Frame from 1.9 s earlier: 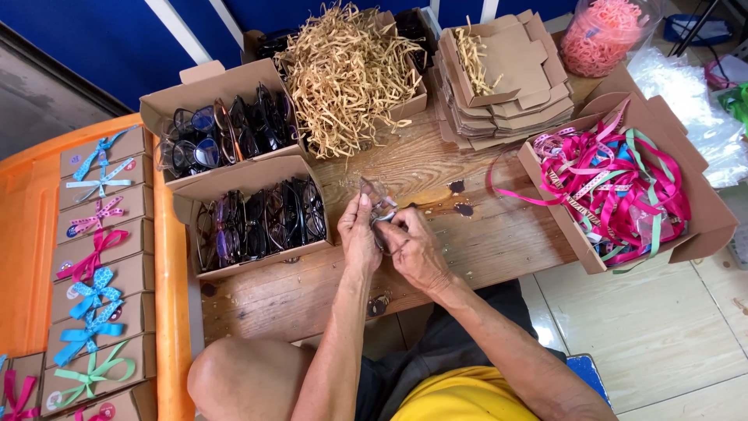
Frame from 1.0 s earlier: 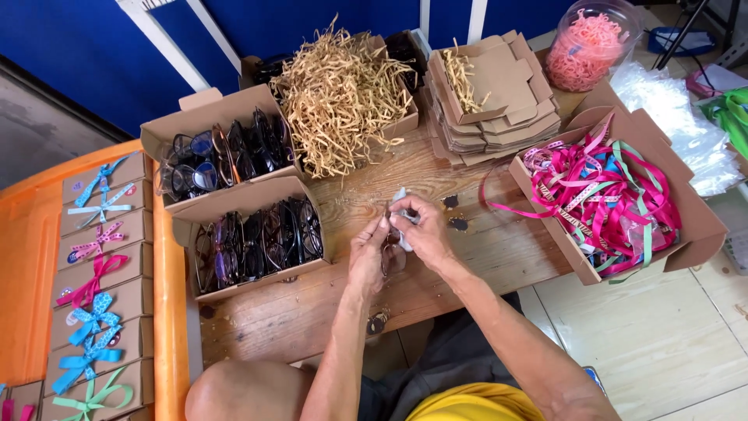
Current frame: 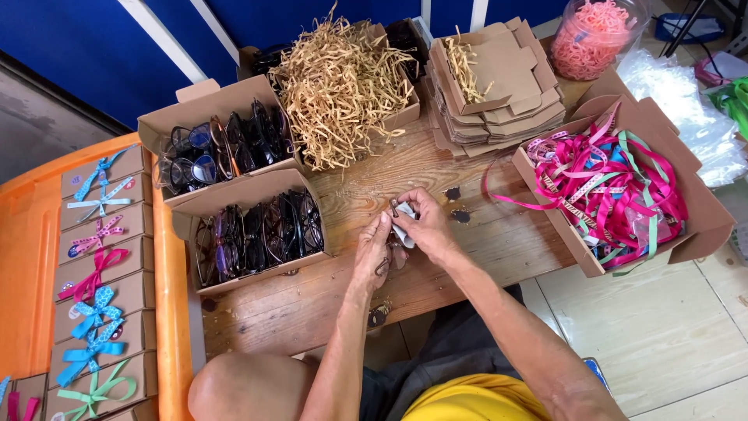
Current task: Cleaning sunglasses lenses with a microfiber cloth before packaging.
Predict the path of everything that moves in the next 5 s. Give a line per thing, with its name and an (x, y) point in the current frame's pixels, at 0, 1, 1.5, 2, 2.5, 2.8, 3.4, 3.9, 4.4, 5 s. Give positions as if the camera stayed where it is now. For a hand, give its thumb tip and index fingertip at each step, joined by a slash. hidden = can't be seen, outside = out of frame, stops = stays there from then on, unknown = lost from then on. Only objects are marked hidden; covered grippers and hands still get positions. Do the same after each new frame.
thin wire-frame glasses: (392, 236) (382, 236) (382, 235) (387, 236) (390, 233) (386, 234) (384, 232) (376, 233) (369, 229) (369, 233)
light grey microfiber cloth: (403, 223) (397, 212) (395, 206) (395, 206) (408, 212) (394, 207) (410, 211) (411, 209) (449, 218) (391, 275)
left hand: (387, 213)/(399, 207) (394, 217)/(393, 202) (388, 222)/(392, 202) (396, 223)/(398, 213) (400, 226)/(400, 209) (398, 229)/(399, 217) (392, 221)/(389, 199) (380, 216)/(387, 210) (373, 216)/(372, 197) (371, 216)/(365, 200)
right hand: (389, 211)/(397, 198) (390, 206)/(388, 204) (393, 215)/(392, 206) (397, 211)/(393, 207) (403, 210)/(401, 199) (397, 214)/(393, 206) (410, 213)/(407, 202) (414, 211)/(412, 206) (452, 210)/(449, 200) (394, 275)/(393, 275)

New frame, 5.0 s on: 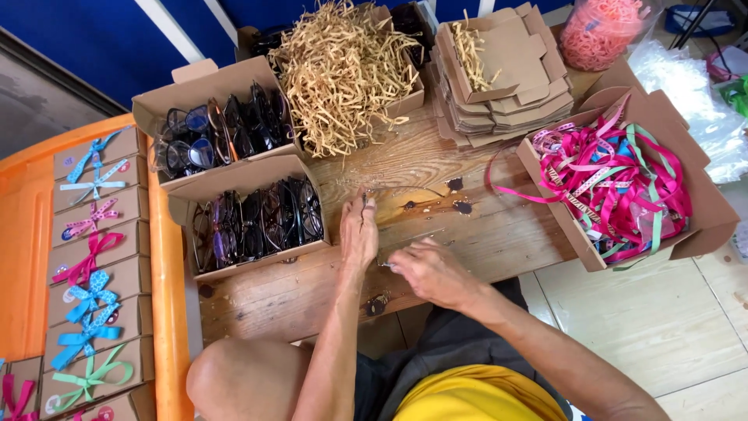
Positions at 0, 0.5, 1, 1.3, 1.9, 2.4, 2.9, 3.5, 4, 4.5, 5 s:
thin wire-frame glasses: (368, 222) (365, 220) (368, 220) (366, 220) (370, 222) (370, 223) (388, 230) (384, 233) (381, 233) (375, 228) (374, 226)
light grey microfiber cloth: (390, 265) (382, 261) (382, 257) (404, 258) (432, 262) (474, 255) (418, 212) (393, 210) (390, 213) (381, 218) (376, 227)
left hand: (371, 205)/(366, 189) (366, 203)/(360, 185) (369, 202)/(363, 184) (370, 201)/(364, 185) (372, 204)/(366, 185) (369, 199)/(376, 193) (390, 211)/(390, 187) (390, 212)/(398, 212) (381, 202)/(393, 206) (369, 201)/(371, 183) (369, 199)/(374, 183)
right hand: (393, 266)/(392, 266) (382, 263)/(380, 262) (383, 265)/(390, 266) (403, 259)/(413, 259) (429, 263)/(438, 261) (468, 243)/(463, 248) (415, 208)/(413, 197) (390, 204)/(387, 201) (395, 213)/(390, 206) (388, 228)/(383, 219) (378, 233)/(374, 230)

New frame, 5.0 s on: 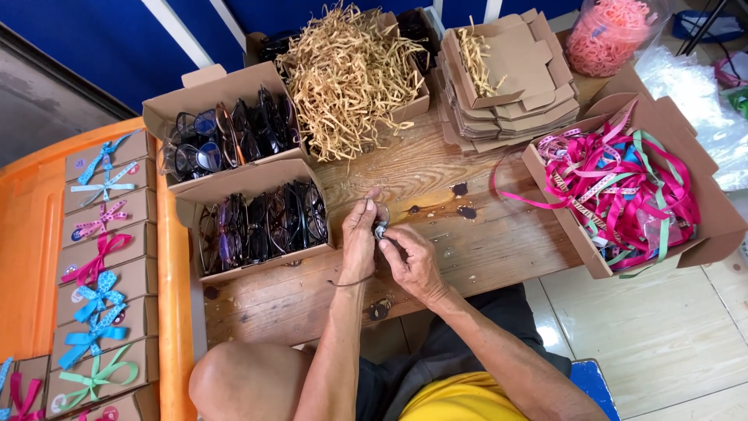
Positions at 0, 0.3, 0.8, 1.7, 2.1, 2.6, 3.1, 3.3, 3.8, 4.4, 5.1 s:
light grey microfiber cloth: (381, 232) (386, 238) (381, 242) (383, 238) (386, 242) (385, 248) (377, 243) (378, 250) (386, 270) (382, 245) (463, 212)
left hand: (374, 204)/(379, 188) (372, 203)/(379, 189) (371, 204)/(376, 190) (377, 206)/(384, 191) (376, 204)/(383, 190) (367, 201)/(373, 187) (356, 202)/(362, 188) (346, 202)/(350, 188) (344, 202)/(345, 188) (368, 204)/(370, 185) (365, 208)/(373, 185)
right hand: (383, 237)/(378, 234) (392, 235)/(387, 238) (389, 241)/(376, 236) (390, 234)/(392, 232) (392, 238)/(387, 234) (393, 242)/(381, 240) (385, 246)/(376, 237) (387, 253)/(383, 238) (390, 265)/(382, 262) (387, 245)/(385, 246) (477, 201)/(474, 200)

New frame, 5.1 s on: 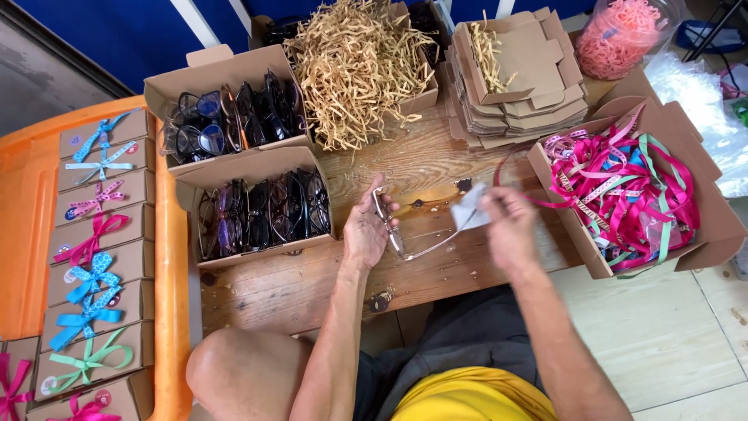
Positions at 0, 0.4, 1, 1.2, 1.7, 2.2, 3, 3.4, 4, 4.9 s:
thin wire-frame glasses: (389, 225) (390, 226) (386, 224) (385, 222) (387, 223) (387, 220) (390, 201) (389, 197) (394, 224) (392, 233)
light grey microfiber cloth: (470, 208) (396, 204) (377, 191) (377, 198) (380, 218) (384, 231) (399, 205) (419, 218) (409, 210) (422, 220)
left hand: (370, 201)/(378, 178) (381, 197)/(381, 180) (378, 196)/(379, 186) (381, 202)/(381, 184) (380, 194)/(384, 182) (381, 195)/(385, 184) (383, 191)/(383, 184) (382, 183)/(383, 178) (392, 189)/(385, 181) (395, 195)/(390, 192)
right hand: (484, 198)/(481, 197) (397, 194)/(393, 192) (381, 196)/(375, 194) (381, 209)/(378, 208) (388, 221)/(385, 224) (387, 227)/(382, 232) (397, 223)/(392, 222) (430, 215)/(422, 212) (412, 190)/(396, 181) (416, 197)/(412, 190)

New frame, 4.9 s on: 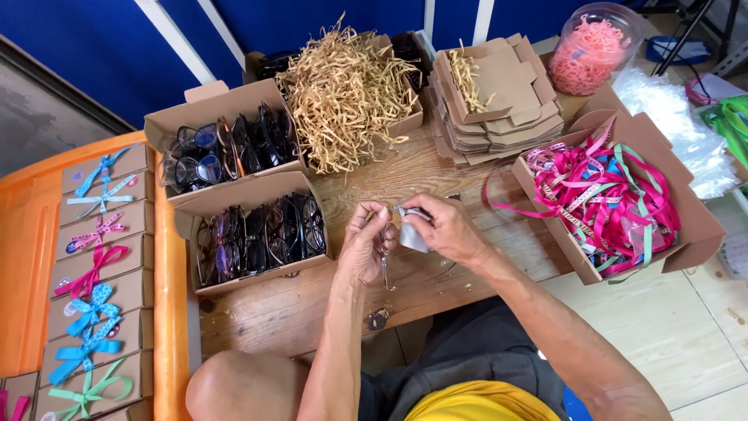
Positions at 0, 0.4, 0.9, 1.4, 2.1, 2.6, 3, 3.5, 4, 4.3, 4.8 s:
thin wire-frame glasses: (385, 247) (386, 247) (368, 241) (372, 239) (365, 240) (390, 234) (411, 196) (411, 205) (409, 214) (411, 214) (396, 211)
light grey microfiber cloth: (413, 233) (411, 233) (478, 234) (380, 272) (465, 247) (433, 236) (436, 215) (450, 210) (447, 219) (452, 202) (429, 224)
left hand: (386, 210)/(381, 208) (391, 210)/(386, 209) (365, 206)/(360, 208) (367, 205)/(364, 209) (364, 209)/(360, 208) (401, 212)/(392, 196) (403, 250)/(405, 224) (395, 235)/(395, 232) (390, 223)/(385, 214) (387, 225)/(384, 215) (383, 221)/(378, 213)
right hand: (406, 211)/(402, 205) (407, 215)/(409, 215) (476, 223)/(472, 220) (378, 275)/(376, 263) (464, 244)/(465, 248) (423, 220)/(415, 207) (438, 187)/(434, 182) (433, 195)/(429, 194) (424, 194)/(429, 204) (452, 180)/(450, 175) (437, 224)/(419, 215)

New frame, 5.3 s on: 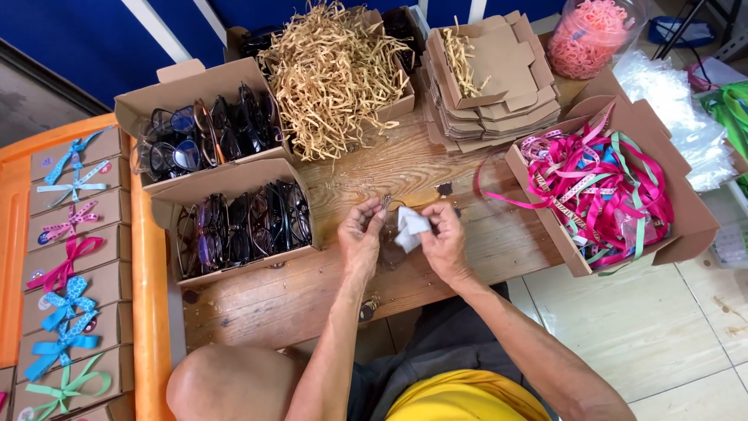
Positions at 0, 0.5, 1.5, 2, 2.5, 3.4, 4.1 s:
thin wire-frame glasses: (388, 232) (380, 234) (372, 230) (365, 226) (366, 224) (374, 237) (366, 222)
light grey microfiber cloth: (410, 228) (383, 218) (380, 216) (372, 227) (377, 231) (367, 207) (370, 241)
left hand: (385, 212)/(377, 198) (374, 212)/(378, 199) (362, 212)/(368, 200) (359, 211)/(362, 198) (361, 210)/(362, 199) (365, 216)/(372, 218) (355, 209)/(354, 198)
right hand: (417, 221)/(422, 212) (389, 224)/(379, 216) (376, 202)/(376, 201) (363, 218)/(378, 199) (369, 216)/(379, 201) (381, 195)/(390, 186) (370, 236)/(387, 221)

